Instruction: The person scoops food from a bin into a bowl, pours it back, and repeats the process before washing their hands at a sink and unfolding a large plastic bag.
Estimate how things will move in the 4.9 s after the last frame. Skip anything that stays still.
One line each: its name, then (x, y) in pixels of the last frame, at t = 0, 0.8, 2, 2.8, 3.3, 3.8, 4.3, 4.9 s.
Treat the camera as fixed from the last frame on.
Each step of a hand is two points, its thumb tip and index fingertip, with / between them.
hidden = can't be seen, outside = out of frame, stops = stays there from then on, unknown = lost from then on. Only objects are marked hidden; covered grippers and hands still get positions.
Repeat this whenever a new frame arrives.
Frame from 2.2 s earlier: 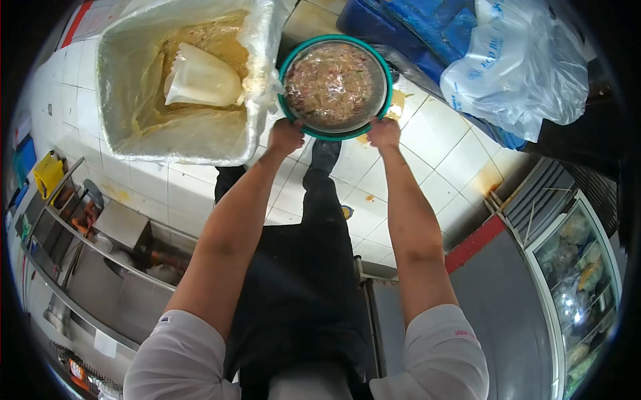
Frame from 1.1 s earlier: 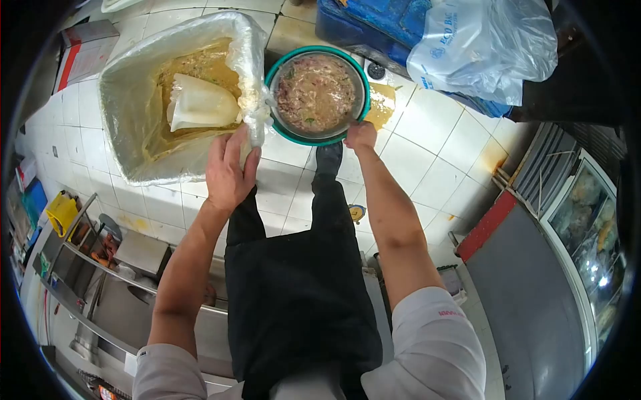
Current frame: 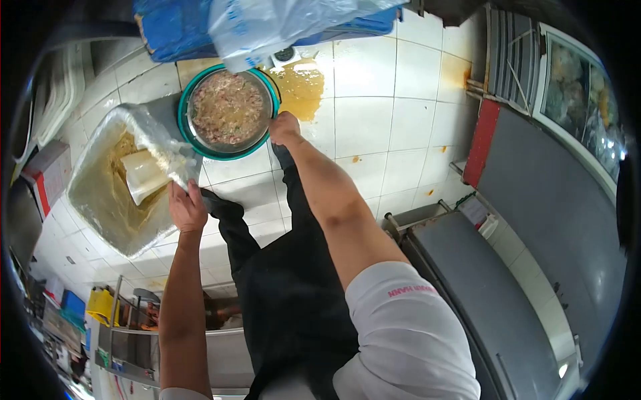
left hand: (192, 181)/(184, 177) (194, 181)/(184, 174) (192, 182)/(180, 178) (190, 182)/(179, 179) (189, 183)/(180, 178) (190, 184)/(179, 180) (190, 185)/(178, 179) (188, 188)/(164, 176)
right hand: (269, 118)/(277, 125) (271, 113)/(275, 124) (269, 113)/(274, 125) (270, 114)/(276, 124) (269, 120)/(274, 128) (267, 113)/(268, 123) (268, 116)/(276, 128) (253, 111)/(261, 102)

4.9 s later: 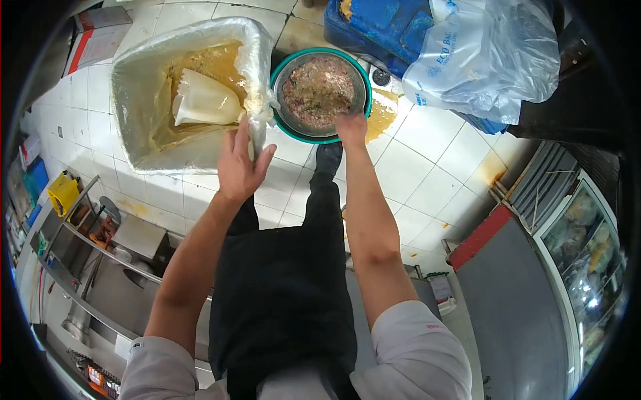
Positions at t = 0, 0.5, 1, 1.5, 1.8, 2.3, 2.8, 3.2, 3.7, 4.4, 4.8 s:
round metal strainer bowl of food: (319, 94) (318, 93) (317, 94) (314, 93) (315, 94) (313, 95) (317, 106) (323, 119) (348, 133) (341, 127) (333, 122)
left hand: (270, 149)/(253, 121) (295, 130)/(287, 126) (289, 119)/(282, 116) (290, 115)/(277, 109) (287, 125)/(281, 122) (281, 126)/(273, 123) (284, 134)/(280, 130) (294, 150)/(288, 145) (245, 201)/(239, 194) (243, 195)/(239, 189) (286, 150)/(277, 140)
right hand: (344, 114)/(353, 111) (349, 105)/(350, 105) (345, 107)/(348, 106) (345, 102)/(343, 105) (344, 106)/(342, 109) (340, 117)/(340, 121) (348, 133)/(350, 128) (356, 144)/(358, 136) (374, 170)/(376, 153) (369, 168)/(371, 152) (361, 159)/(362, 146)

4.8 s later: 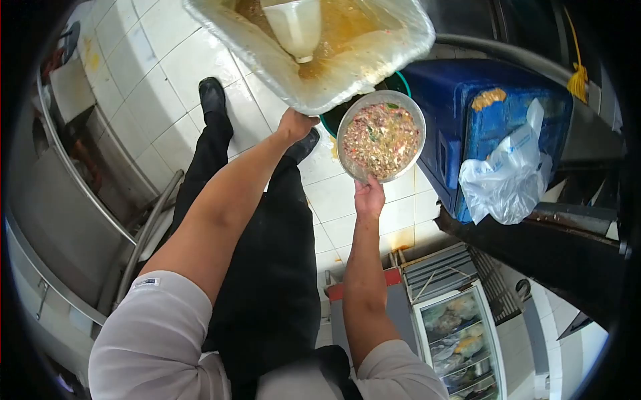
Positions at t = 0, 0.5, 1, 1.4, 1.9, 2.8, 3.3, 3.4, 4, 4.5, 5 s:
round metal strainer bowl of food: (382, 137) (378, 135) (378, 135) (378, 135) (374, 129) (370, 106) stops
left hand: (318, 120)/(315, 107) (247, 122)/(244, 111) (126, 162)/(117, 147) (124, 174)/(116, 161) (125, 169)/(119, 156) (154, 142)/(147, 127) (147, 152)/(139, 137) (139, 170)/(131, 157) (88, 248)/(89, 242) unknown
right hand: (371, 176)/(374, 167) (371, 173)/(373, 167) (367, 174)/(367, 166) (365, 171)/(364, 165) (359, 164)/(360, 158) (364, 140)/(365, 142) (371, 151)/(373, 162) (364, 167)/(370, 173) (395, 212)/(393, 224) (105, 67)/(125, 86) unknown

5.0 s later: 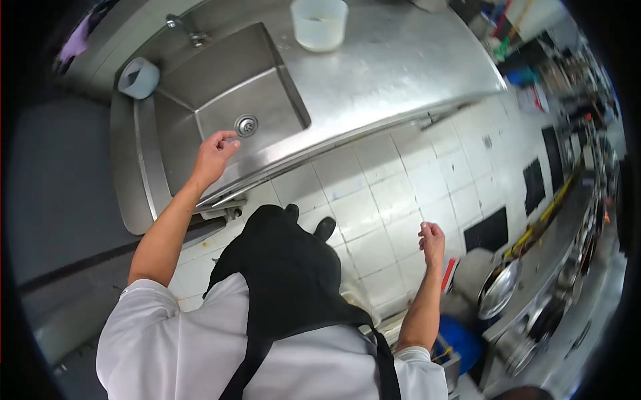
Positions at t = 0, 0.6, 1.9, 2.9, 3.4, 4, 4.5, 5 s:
left hand: (239, 145)/(236, 138) (198, 114)/(197, 116) (192, 74)/(197, 66) (211, 129)/(210, 130) (220, 62)/(227, 51) (228, 38)/(229, 33) (196, 74)/(205, 73) (220, 72)/(220, 72)
right hand: (421, 226)/(420, 228) (234, 59)/(234, 66) (194, 63)/(192, 68) (243, 113)/(246, 110) (257, 140)/(256, 135) (240, 124)/(241, 121) (195, 67)/(194, 72) (190, 79)/(196, 83)

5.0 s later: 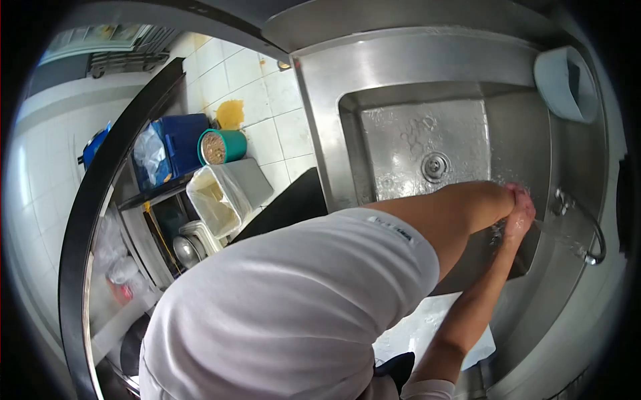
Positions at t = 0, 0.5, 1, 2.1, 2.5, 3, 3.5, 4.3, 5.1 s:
left hand: (505, 211)/(507, 204) (535, 184)/(532, 179) (538, 209)/(534, 215) (428, 172)/(432, 168) (422, 157)/(427, 148) (258, 184)/(260, 179) (233, 239)/(233, 244) (221, 225)/(220, 228) (214, 204)/(215, 208)
right hand: (518, 187)/(509, 185) (524, 177)/(521, 180) (527, 194)/(524, 196) (519, 273)/(517, 267) (542, 214)/(542, 209) (534, 210)/(532, 199) (532, 221)/(530, 210) (543, 206)/(540, 202) (549, 234)/(549, 224)

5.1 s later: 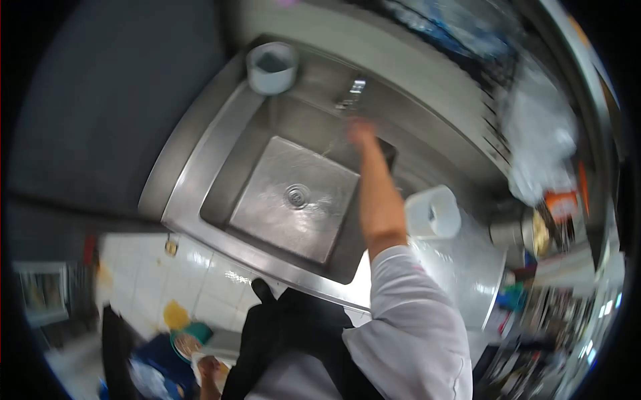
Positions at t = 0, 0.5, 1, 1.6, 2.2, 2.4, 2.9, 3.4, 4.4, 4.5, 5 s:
large clear plastic bag: (539, 135) (539, 135) (539, 135) (543, 138) (546, 225) (498, 319) (430, 361) outside (310, 391) (306, 398) (297, 397)
left hand: (212, 357)/(216, 360) (199, 296)/(197, 297) (223, 308)/(219, 308) (550, 162)/(541, 120) (545, 278)/(554, 251) (486, 367)/(507, 342) (447, 323)/(448, 323) outside/(413, 399) (341, 383)/(338, 381) (368, 380)/(365, 378) (364, 393)/(367, 389)
right hand: (352, 121)/(346, 119) (325, 260)/(327, 248) (338, 337)/(336, 326) (339, 379)/(336, 381) (371, 383)/(368, 381) (423, 378)/(422, 369) (438, 397)/(440, 391) outside outside outside outside

